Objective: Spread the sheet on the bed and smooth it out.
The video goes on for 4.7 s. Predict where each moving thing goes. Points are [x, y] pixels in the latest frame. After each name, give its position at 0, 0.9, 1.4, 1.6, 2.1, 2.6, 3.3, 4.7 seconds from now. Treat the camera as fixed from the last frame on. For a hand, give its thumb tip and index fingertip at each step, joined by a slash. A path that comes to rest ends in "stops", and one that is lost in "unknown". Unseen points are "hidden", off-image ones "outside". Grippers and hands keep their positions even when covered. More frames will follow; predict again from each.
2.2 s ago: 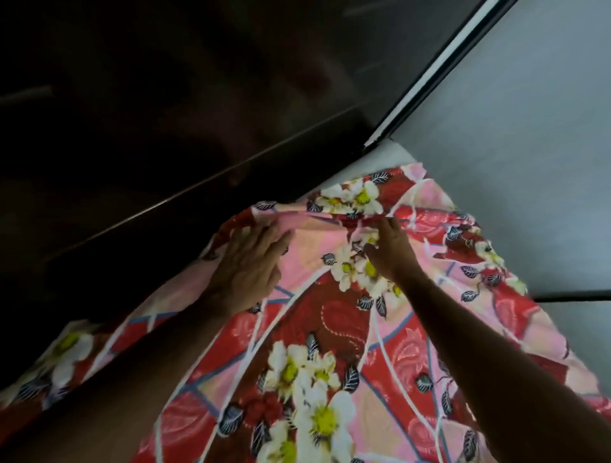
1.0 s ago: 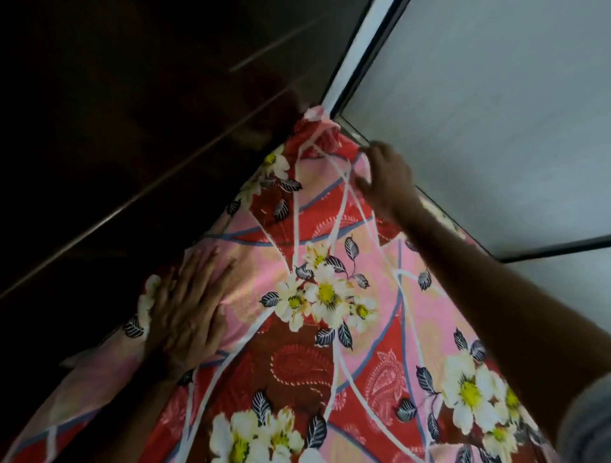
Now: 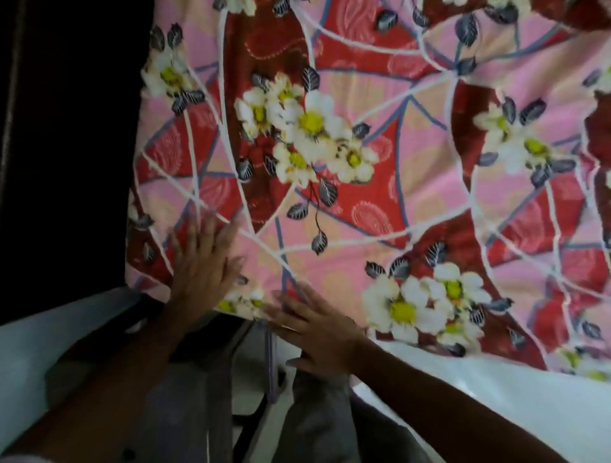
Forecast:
pink and red floral bedsheet: [382, 181] [535, 232] outside outside outside outside outside outside
left hand: [244, 252]/[232, 214] [379, 344]/[385, 345] [577, 346]/outside outside outside outside outside outside
right hand: [293, 361]/[272, 320] [537, 389]/[533, 381] outside outside outside outside outside outside

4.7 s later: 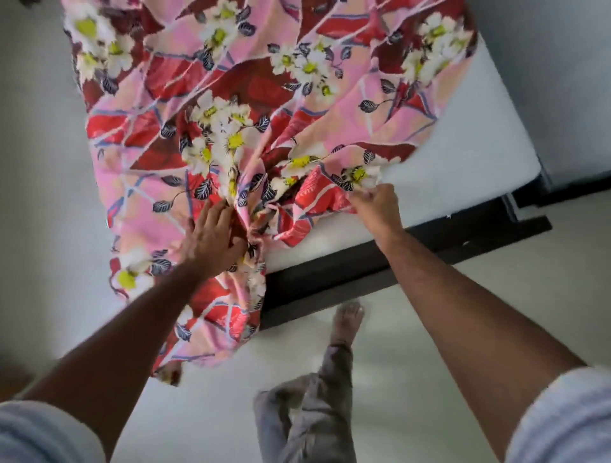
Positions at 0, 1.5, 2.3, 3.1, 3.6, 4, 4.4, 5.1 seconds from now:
pink and red floral bedsheet: [248, 124] [414, 49] outside outside outside outside outside outside
left hand: [240, 243]/[228, 214] [521, 128]/[506, 129] [468, 57]/[439, 52] outside outside outside outside outside
right hand: [341, 190]/[359, 197] [596, 176]/[604, 179] outside outside outside outside outside outside

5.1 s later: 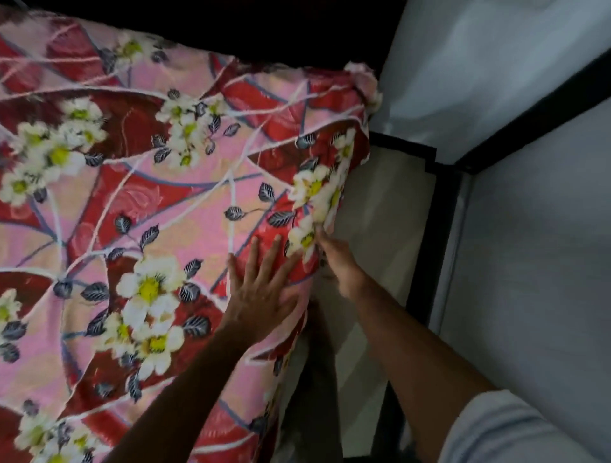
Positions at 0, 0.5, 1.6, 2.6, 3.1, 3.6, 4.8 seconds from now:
pink and red floral bedsheet: [153, 239] [186, 198] [152, 191] [101, 316] [51, 461] outside outside
left hand: [296, 297]/[290, 252] [319, 243]/[312, 206] [344, 159]/[338, 126] [162, 373]/[115, 387] outside outside outside
right hand: [312, 219]/[311, 236] [344, 219]/[352, 231] [412, 142]/[412, 141] [264, 284]/[244, 299] outside outside outside

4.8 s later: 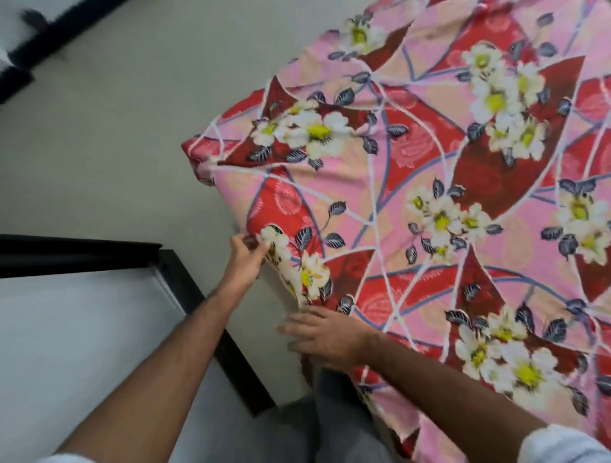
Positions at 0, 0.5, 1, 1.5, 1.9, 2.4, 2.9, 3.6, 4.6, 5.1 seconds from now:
pink and red floral bedsheet: [449, 210] [402, 180] [395, 84] [427, 417] stops
left hand: [267, 239]/[251, 238] [247, 237]/[246, 245] [162, 105]/[172, 105] outside outside outside outside outside outside outside
right hand: [318, 357]/[293, 340] [274, 244]/[273, 203] [215, 126]/[215, 112] [279, 32]/[293, 32] outside outside outside outside outside outside

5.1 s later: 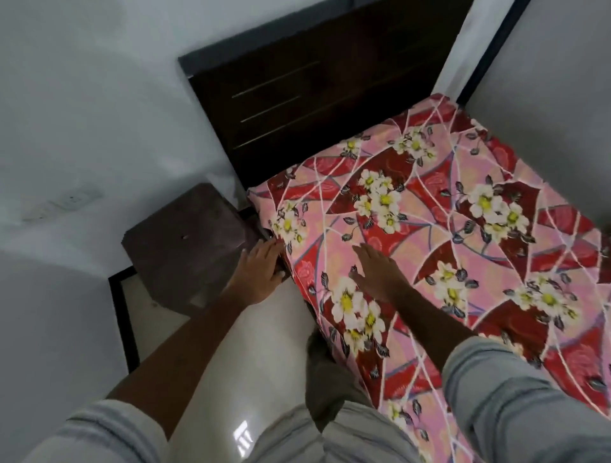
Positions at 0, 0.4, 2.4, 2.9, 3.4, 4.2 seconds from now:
pink and red floral bedsheet: [449, 258] [449, 258] [399, 195] [382, 193] [325, 167] [306, 162]
left hand: [283, 274]/[279, 244] [274, 209]/[273, 200] unknown
right hand: [350, 274]/[356, 247] [327, 214]/[329, 197] [342, 162]/[363, 162] [364, 143]/[360, 155] [327, 101]/[320, 107] [318, 91]/[314, 94]

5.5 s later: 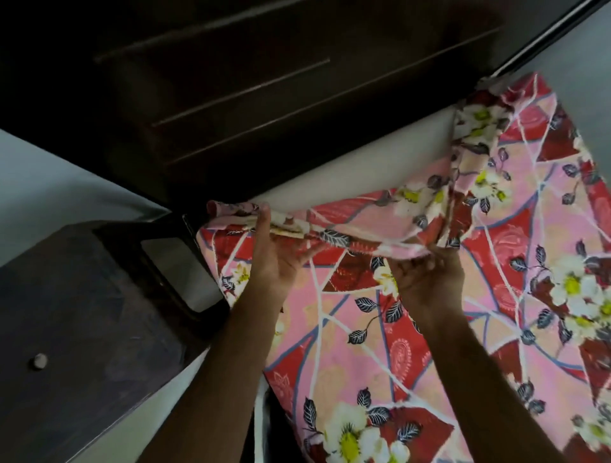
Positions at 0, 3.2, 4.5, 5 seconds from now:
pink and red floral bedsheet: [439, 305] [354, 253] [445, 231] hidden
left hand: [276, 209]/[294, 222] [215, 205]/[228, 222] [420, 162]/[421, 132] unknown
right hand: [420, 246]/[428, 259] [273, 173]/[284, 172] [484, 107]/[520, 86] unknown

